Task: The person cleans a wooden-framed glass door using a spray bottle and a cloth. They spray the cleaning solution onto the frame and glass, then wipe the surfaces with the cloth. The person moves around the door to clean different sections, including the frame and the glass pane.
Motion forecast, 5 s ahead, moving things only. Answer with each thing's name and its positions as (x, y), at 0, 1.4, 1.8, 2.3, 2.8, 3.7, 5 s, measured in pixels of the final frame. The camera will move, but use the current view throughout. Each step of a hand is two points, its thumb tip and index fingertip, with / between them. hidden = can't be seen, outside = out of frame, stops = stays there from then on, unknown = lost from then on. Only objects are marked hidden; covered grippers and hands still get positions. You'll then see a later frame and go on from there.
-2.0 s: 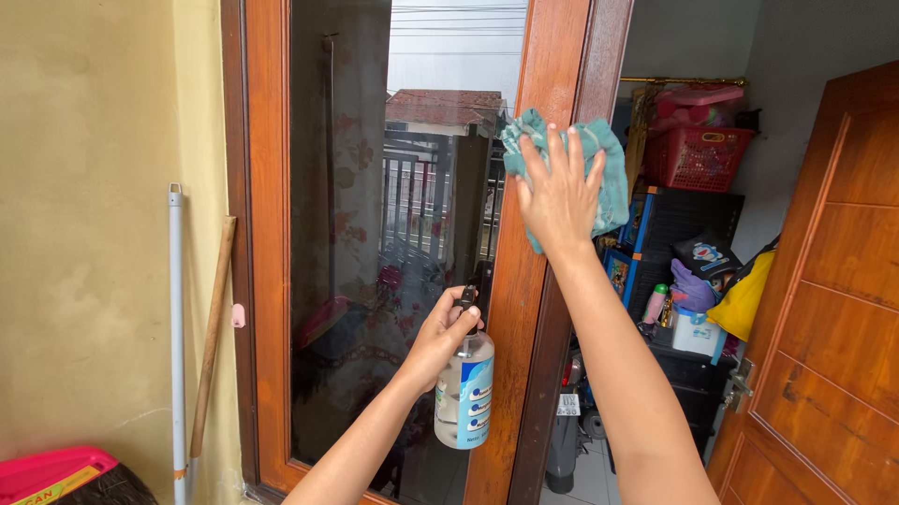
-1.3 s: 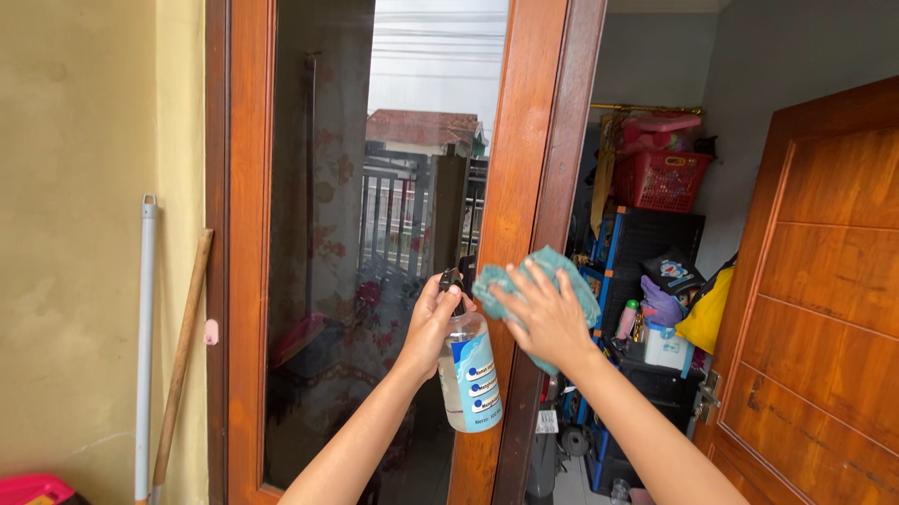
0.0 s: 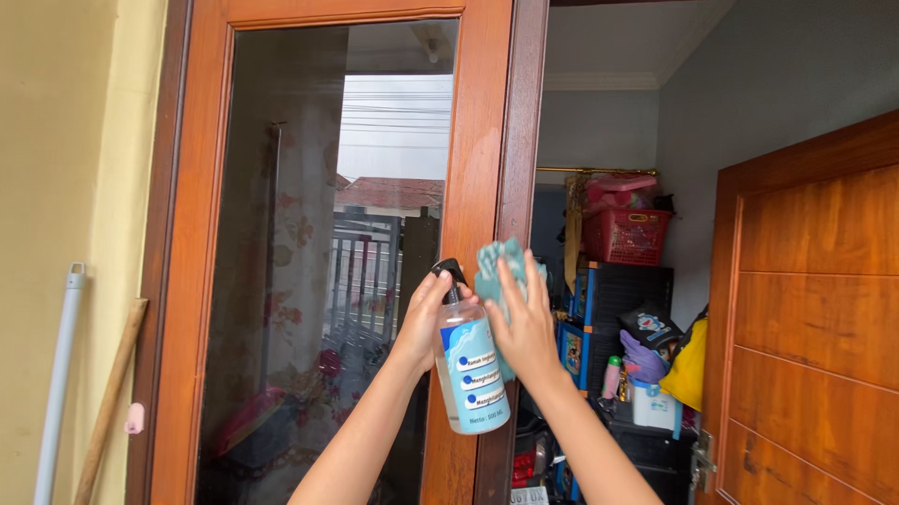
clear spray bottle with blue label: (471, 359) (470, 365) (460, 356) (451, 372) (409, 407) (411, 417) (440, 283)
teal cleaning cloth: (510, 288) (525, 183) (505, 155) (495, 247) (480, 118) (478, 165) (477, 164)
left hand: (446, 273)/(458, 275) (454, 276)/(462, 279) (443, 273)/(447, 279) (425, 291)/(431, 290) (387, 319)/(393, 315) (380, 333)/(388, 322) (402, 197)/(413, 208)
right hand: (490, 301)/(501, 259) (492, 187)/(495, 147) (466, 161)/(471, 119) (461, 255)/(452, 217) (431, 115)/(437, 78) (431, 169)/(433, 127) (455, 172)/(451, 132)

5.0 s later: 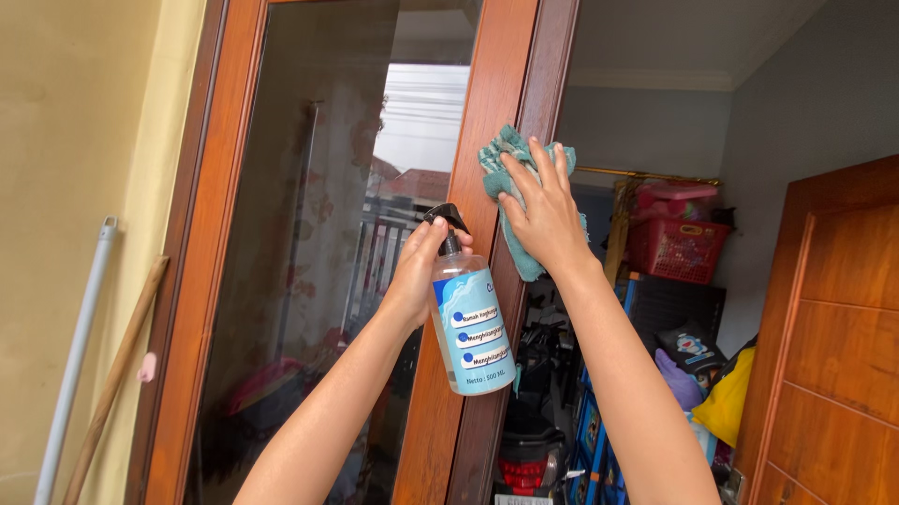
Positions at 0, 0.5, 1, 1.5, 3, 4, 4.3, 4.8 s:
clear spray bottle with blue label: (469, 314) (512, 261) (513, 258) (513, 261) (537, 279) (489, 254) (429, 234) (321, 249)
teal cleaning cloth: (528, 194) (563, 139) (588, 35) (585, 140) (602, 49) (582, 33) (518, 51) (399, 127)
left hand: (441, 221)/(453, 232) (497, 163)/(509, 178) (506, 155)/(518, 171) (515, 154)/(526, 176) (531, 172)/(538, 186) (471, 147)/(479, 164) (413, 124)/(424, 147) (292, 128)/(307, 154)
right hand: (503, 200)/(504, 159) (543, 141)/(551, 100) (567, 24)/outside (559, 136)/(612, 85) (550, 58)/(550, 25) (564, 4)/outside (502, 33)/outside (370, 141)/(399, 68)

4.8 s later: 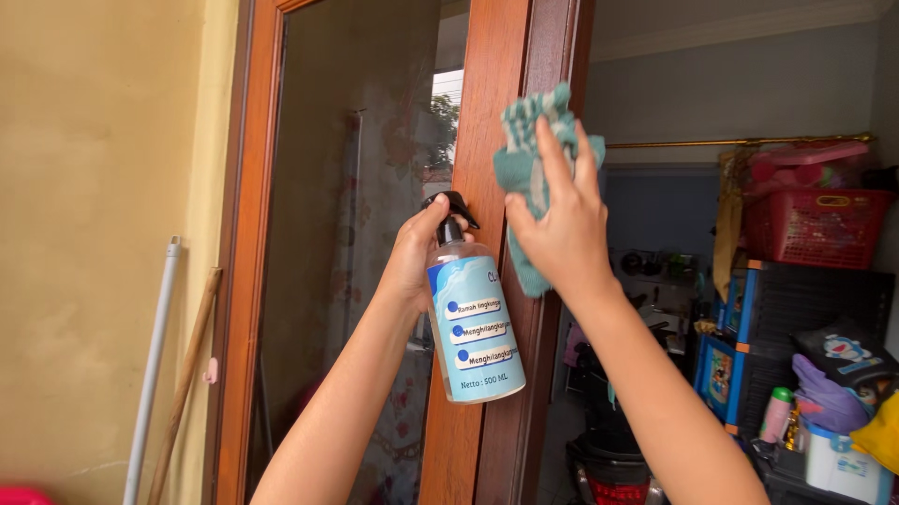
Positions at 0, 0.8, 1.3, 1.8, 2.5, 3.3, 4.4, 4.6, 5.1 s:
clear spray bottle with blue label: (472, 311) (395, 338) (395, 316) (361, 299) (359, 273) (333, 296) (403, 214) (406, 224) (383, 291)
teal cleaning cloth: (548, 180) (483, 111) (464, 260) (451, 136) (479, 24) (457, 9) (480, 55) (479, 82) (453, 190)
left hand: (441, 197)/(455, 219) (363, 225)/(380, 237) (363, 204)/(385, 225) (338, 177)/(366, 205) (347, 155)/(378, 171) (324, 168)/(354, 186) (381, 92)/(408, 127) (382, 109)/(407, 140) (356, 182)/(380, 206)
right hand: (517, 198)/(544, 120) (456, 93)/(494, 56) (454, 248)/(474, 210) (434, 125)/(440, 84) (447, 3)/outside outside (438, 46)/outside (442, 71)/(470, 19) (433, 185)/(440, 147)

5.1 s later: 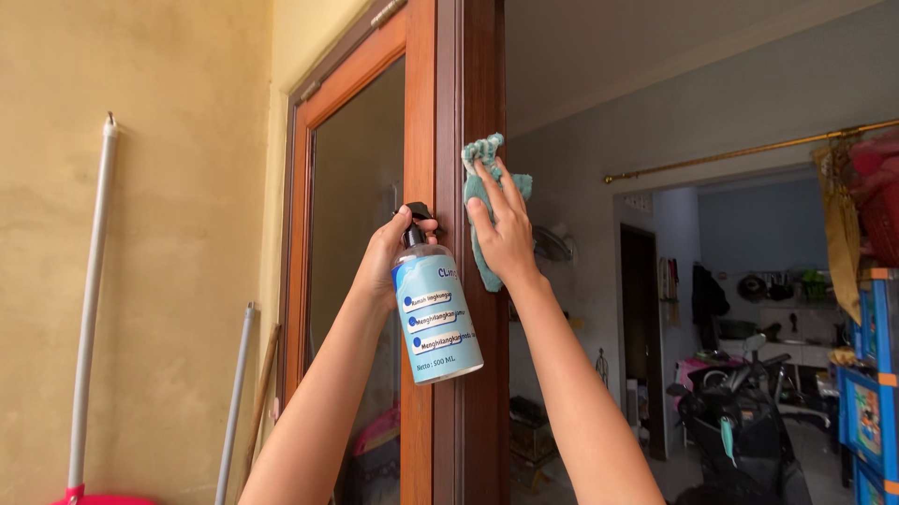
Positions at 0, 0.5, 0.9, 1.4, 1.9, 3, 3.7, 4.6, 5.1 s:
clear spray bottle with blue label: (434, 304) (419, 385) (427, 451) (459, 471) outside outside outside outside outside
teal cleaning cloth: (493, 203) (473, 340) (498, 246) (522, 390) (535, 231) (580, 353) (578, 442) outside (576, 473)
left hand: (403, 207)/(427, 226) (386, 295)/(401, 297) (398, 360)/(413, 359) (436, 368)/(451, 365) (433, 408)/(446, 417) outside/(464, 468) outside outside outside
right hand: (472, 201)/(478, 166) (452, 357)/(461, 312) (475, 237)/(484, 200) (499, 400)/(511, 354) (512, 226)/(528, 185) (544, 367)/(528, 332) (534, 464)/(520, 430) outside/(512, 479) (541, 482)/(566, 431)

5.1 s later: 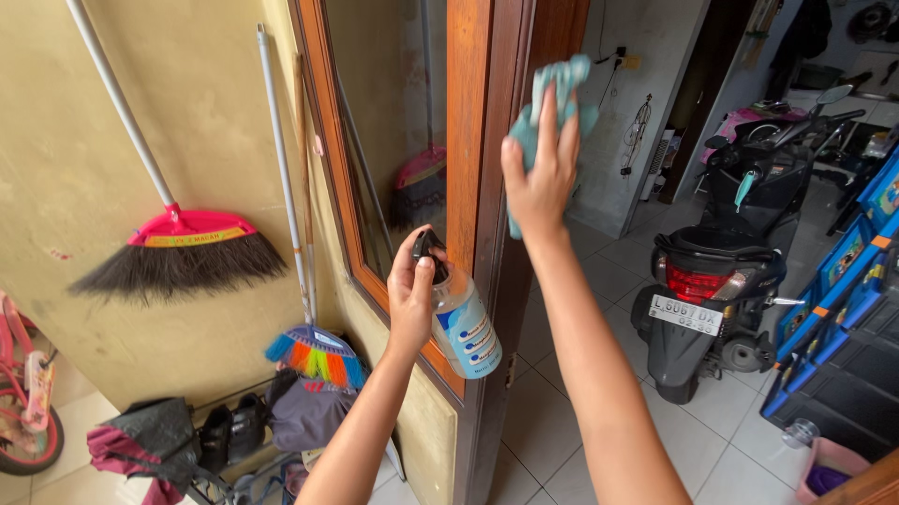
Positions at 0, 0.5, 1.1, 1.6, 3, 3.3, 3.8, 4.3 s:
clear spray bottle with blue label: (464, 318) (510, 314) (538, 307) (566, 257) (455, 311) (457, 292) (453, 258) (450, 280)
teal cleaning cloth: (549, 133) (545, 349) (532, 392) (541, 344) (537, 139) outside (544, 104) (539, 122)
left hand: (429, 255)/(429, 228) (481, 263)/(470, 233) (539, 261)/(524, 230) (578, 196)/(555, 175) (432, 255)/(440, 246) (435, 235)/(446, 227) (425, 196)/(442, 195) (423, 220)/(438, 217)
right hand: (511, 139)/(550, 92) (553, 308)/(545, 293) (553, 324)/(508, 322) (570, 269)/(525, 261) (494, 158)/(496, 112) outside (515, 103)/(548, 58) (514, 124)/(536, 79)

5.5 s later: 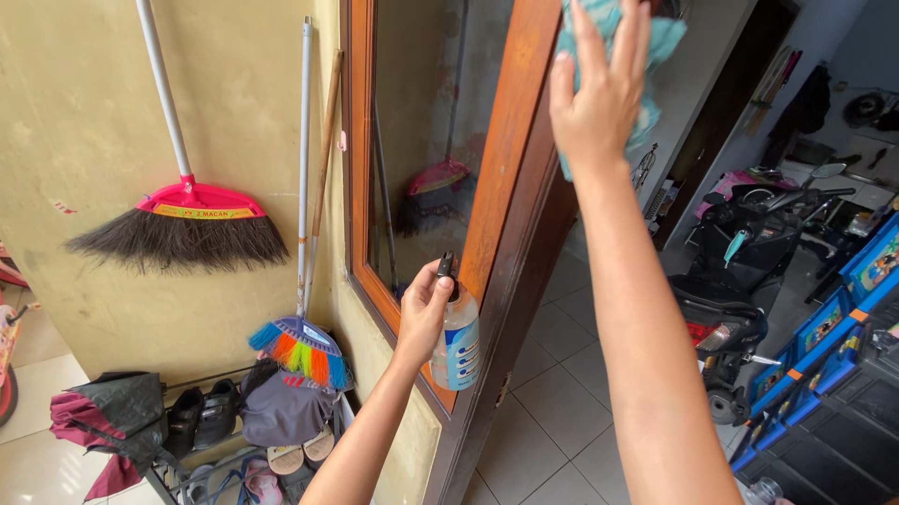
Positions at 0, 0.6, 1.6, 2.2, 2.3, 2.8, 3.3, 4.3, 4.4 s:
clear spray bottle with blue label: (455, 332) (443, 347) (438, 398) (436, 409) (437, 408) (429, 415) (434, 415) (437, 426) (439, 429)
teal cleaning cloth: (615, 67) (574, 209) (553, 246) (504, 339) (512, 313) (540, 267) (510, 349) (512, 306) (519, 267)
left hand: (451, 275)/(458, 265) (446, 295)/(447, 280) (442, 350)/(447, 337) (437, 358)/(443, 343) (436, 356)/(443, 344) (425, 366)/(433, 352) (429, 364)/(437, 350) (428, 375)/(433, 358) (429, 378)/(432, 361)
right hand: (570, 62)/(575, 6) (525, 221)/(527, 190) (507, 254)/(510, 229) (462, 355)/(463, 337) (467, 325)/(471, 312) (500, 289)/(537, 256) (493, 353)/(518, 328) (476, 320)/(493, 287) (479, 284)/(491, 247)

